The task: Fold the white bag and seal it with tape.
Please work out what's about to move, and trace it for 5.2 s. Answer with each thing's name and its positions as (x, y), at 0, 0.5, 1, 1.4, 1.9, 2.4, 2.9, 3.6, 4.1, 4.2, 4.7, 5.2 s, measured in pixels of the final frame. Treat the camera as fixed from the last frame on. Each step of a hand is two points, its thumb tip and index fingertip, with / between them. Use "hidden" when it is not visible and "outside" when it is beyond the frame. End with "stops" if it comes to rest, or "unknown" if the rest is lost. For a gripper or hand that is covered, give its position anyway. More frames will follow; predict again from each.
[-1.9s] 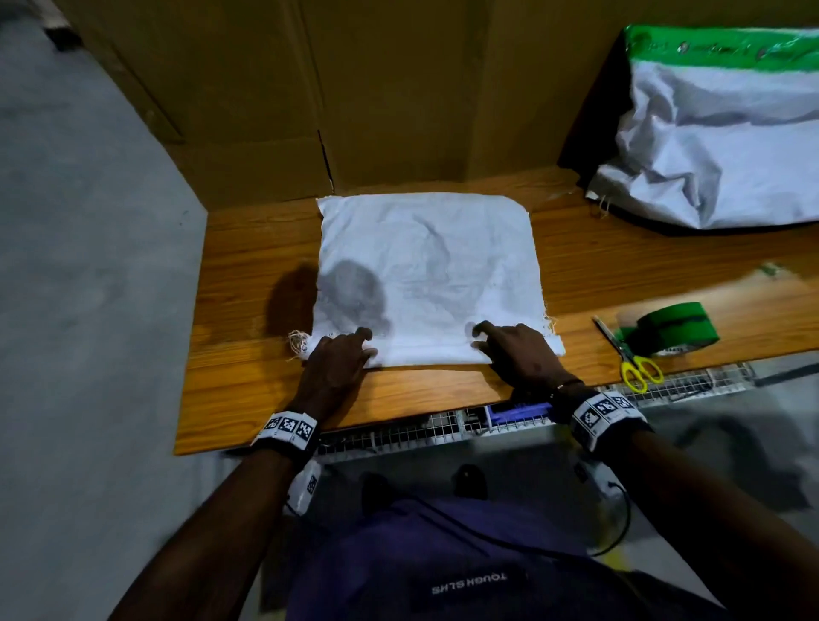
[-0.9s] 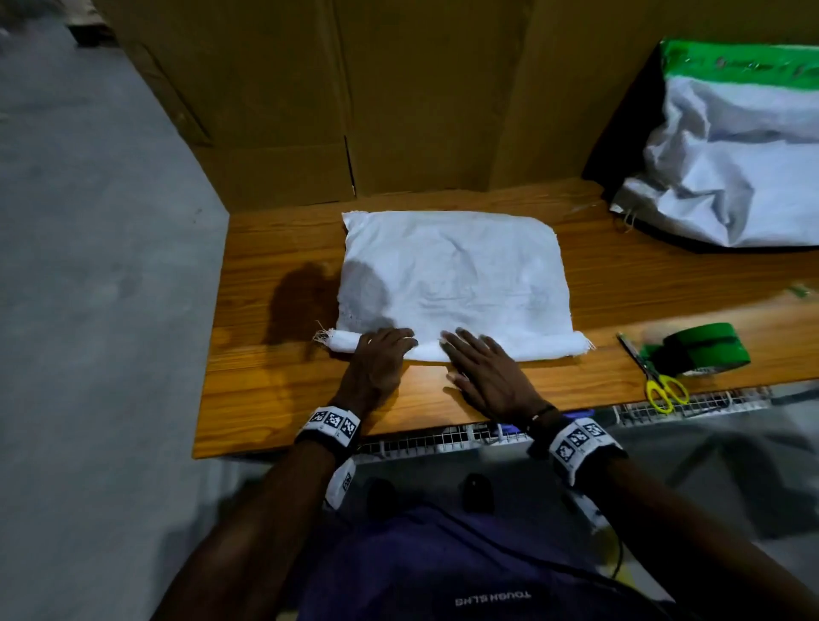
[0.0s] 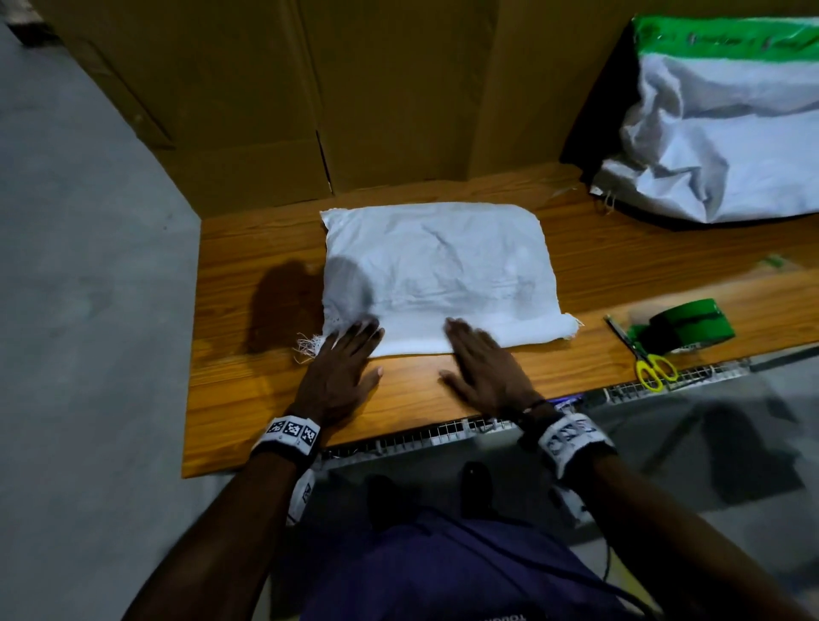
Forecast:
left hand: (381, 368)/(378, 327) (456, 376)/(457, 329) (350, 370)/(346, 326) (348, 348)/(350, 341) (334, 353)/(339, 331) (326, 334)/(323, 339) (318, 341)/(320, 340) (327, 351)/(332, 341) (406, 344)/(411, 341) (406, 345)/(414, 340) (467, 364)/(484, 347) (577, 348)/(586, 339)
right hand: (451, 369)/(459, 325) (501, 365)/(504, 324) (502, 365)/(502, 325) (404, 374)/(394, 342) (458, 357)/(450, 325) (459, 357)/(453, 326) (458, 358)/(447, 326) (451, 379)/(447, 336) (474, 378)/(477, 332) (506, 375)/(510, 329) (526, 362)/(530, 320) (696, 345)/(670, 294)

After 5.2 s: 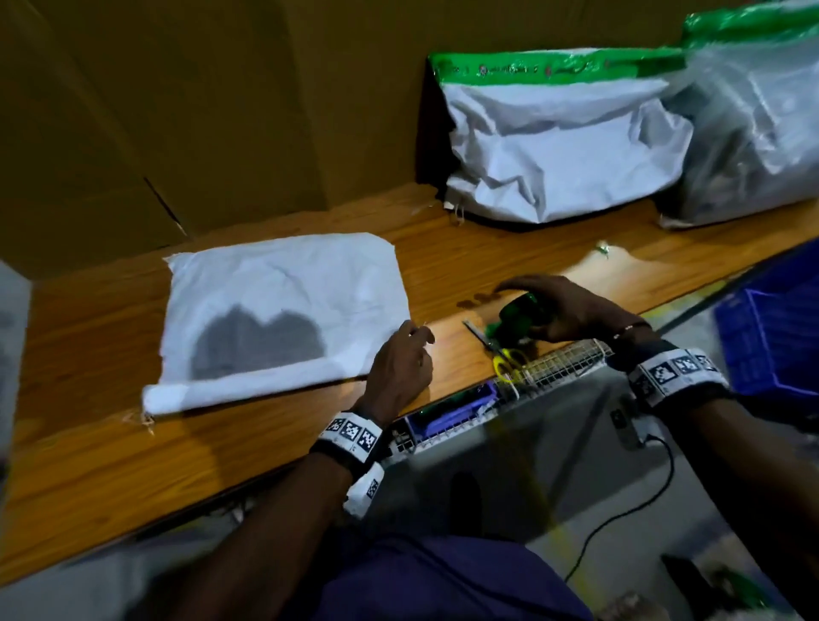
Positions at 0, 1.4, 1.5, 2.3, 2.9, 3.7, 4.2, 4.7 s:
white woven bag: (284, 320) (294, 316) (294, 316) (294, 316) (294, 316) (294, 316) (290, 311) (298, 310)
green tape roll: (527, 316) (510, 285) (509, 283) (504, 189) (396, 255) (201, 367) (202, 371) (206, 374)
yellow-handled scissors: (500, 357) (464, 327) stops
left hand: (428, 354)/(435, 344) (459, 344)/(455, 332) (459, 344)/(456, 333) (436, 241)/(452, 260) (340, 303)/(336, 299) (164, 382)/(140, 373) (130, 384)/(143, 382) (168, 397)/(160, 380)
right hand: (527, 333)/(497, 290) (506, 258)/(492, 261) (506, 256)/(492, 261) (515, 163)/(493, 157) (407, 237)/(384, 224) (215, 382)/(210, 339) (215, 396)/(184, 357) (217, 402)/(189, 365)

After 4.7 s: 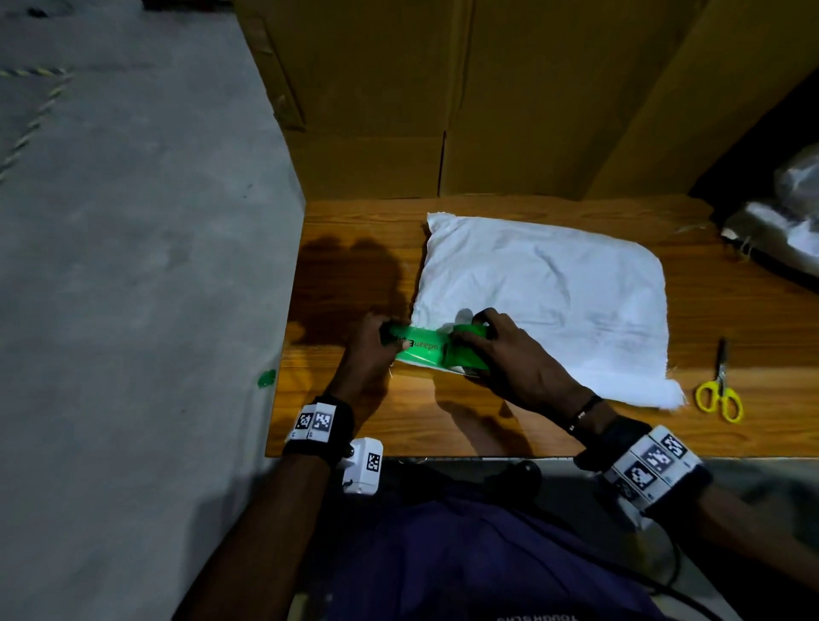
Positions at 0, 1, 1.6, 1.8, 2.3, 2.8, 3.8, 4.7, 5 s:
green tape roll: (471, 347) (458, 339) (460, 341) (467, 344) (471, 346) (499, 353) (520, 353) (564, 371) (589, 379)
left hand: (406, 347)/(401, 327) (391, 335)/(393, 327) (418, 328)/(412, 334) (412, 331)/(399, 326) (438, 371)/(429, 330) (446, 381)/(423, 331) (501, 390)/(477, 336) (528, 409)/(510, 348) (527, 408)/(514, 352)
right hand: (469, 375)/(454, 332) (443, 359)/(438, 324) (447, 359)/(442, 324) (457, 362)/(449, 320) (479, 369)/(488, 315) (506, 376)/(514, 320) (527, 375)/(540, 322) (567, 396)/(587, 335) (583, 399)/(604, 337)

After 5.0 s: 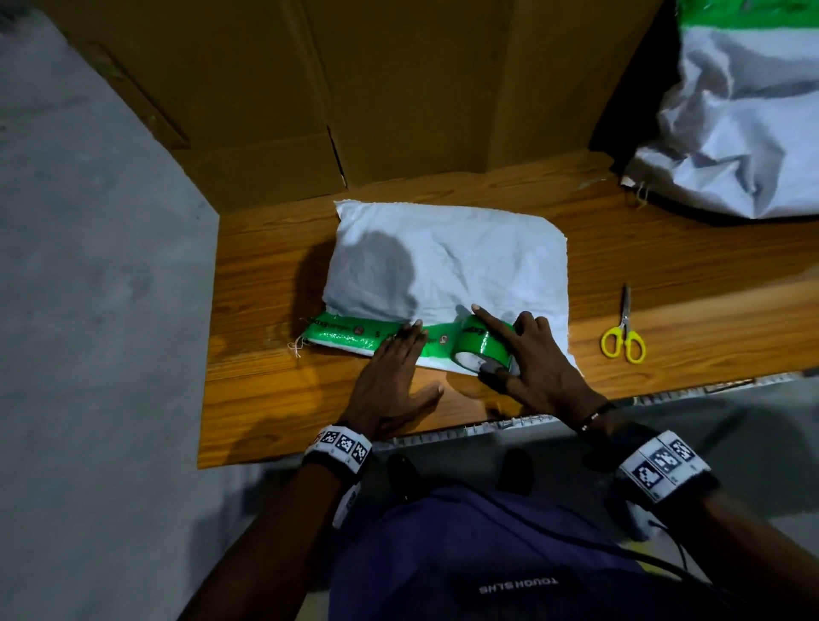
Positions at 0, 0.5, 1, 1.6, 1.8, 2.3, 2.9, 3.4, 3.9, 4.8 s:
white woven bag: (444, 284) (425, 273) (418, 272) (420, 273) (421, 273) (424, 274) (423, 277) (388, 271) stops
green tape roll: (484, 344) (459, 316) (497, 323) (525, 325) (524, 320) (539, 323) (545, 318) (496, 311) (537, 308) (572, 307)
left hand: (440, 382)/(424, 331) (448, 359)/(415, 306) (445, 368)/(421, 313) (487, 371)/(456, 316) (505, 366)/(472, 313) (506, 371)/(479, 315) (530, 371)/(496, 315) (485, 360)/(451, 311) (519, 352)/(482, 299) (531, 361)/(496, 303)
right hand: (483, 365)/(491, 303) (463, 343)/(482, 287) (506, 336)/(510, 280) (533, 337)/(532, 282) (532, 335)/(538, 280) (546, 339)/(538, 283) (558, 335)/(554, 284) (508, 332)/(497, 280) (547, 327)/(542, 278) (589, 325)/(570, 279)

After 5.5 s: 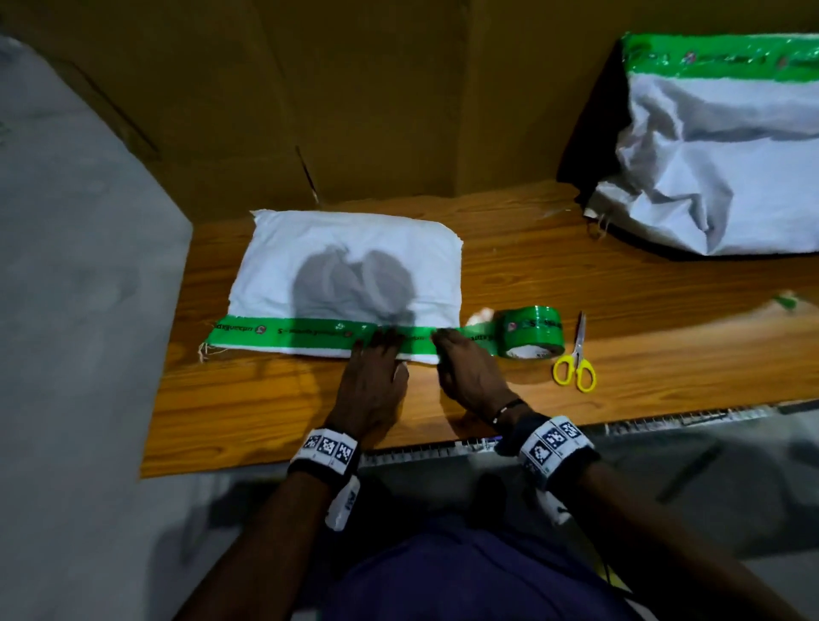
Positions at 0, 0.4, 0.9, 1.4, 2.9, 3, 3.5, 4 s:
left hand: (402, 365)/(401, 335) (345, 373)/(357, 333) (321, 379)/(337, 337) (266, 367)/(284, 335) (267, 361)/(285, 338) (267, 358)/(283, 338) (277, 353)/(287, 338) (237, 355)/(247, 323)
right hand: (444, 363)/(432, 339) (444, 360)/(434, 336) (351, 350)/(355, 332) (351, 348)/(352, 328) (333, 365)/(335, 334) (319, 354)/(326, 330) (378, 346)/(386, 326) (342, 354)/(342, 334)

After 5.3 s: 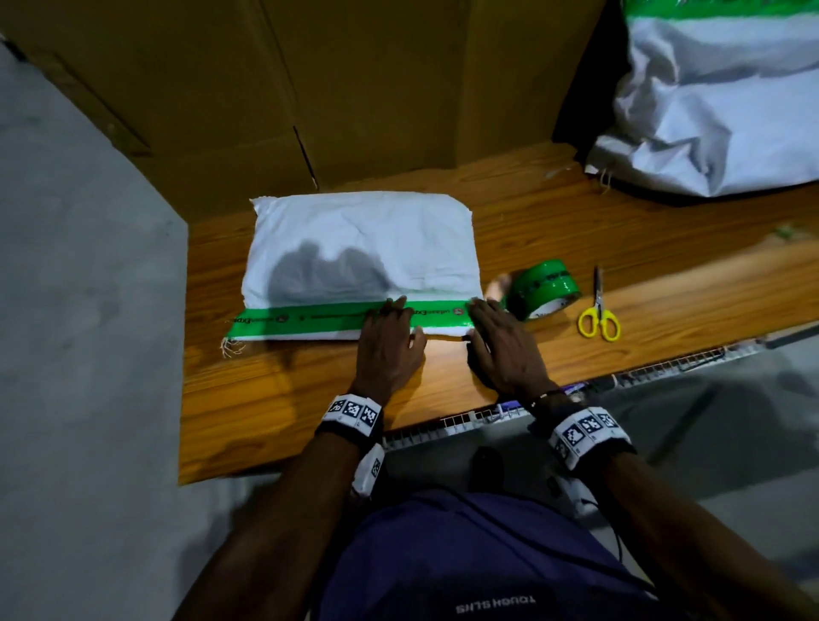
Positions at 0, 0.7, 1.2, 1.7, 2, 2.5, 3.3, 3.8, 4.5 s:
white woven bag: (362, 265) (371, 257) (368, 231) (367, 216) (392, 197) (447, 107) (407, 236) (386, 265) (371, 274)
green tape roll: (544, 289) (567, 273) (566, 225) (511, 185) (480, 166) outside (325, 251) (333, 320) (307, 329)
left hand: (422, 332)/(416, 312) (467, 274)/(471, 268) (477, 161)/(478, 160) (470, 105)/(472, 113) (486, 78)/(458, 71) outside (262, 263)/(252, 270) (287, 341)/(275, 330) (307, 373)/(273, 327)
right hand: (473, 334)/(472, 308) (561, 267)/(544, 238) (568, 198)/(558, 186) (521, 152)/(543, 149) (489, 138)/(518, 134) outside (333, 273)/(334, 209) (348, 339)/(343, 292) (319, 346)/(327, 298)

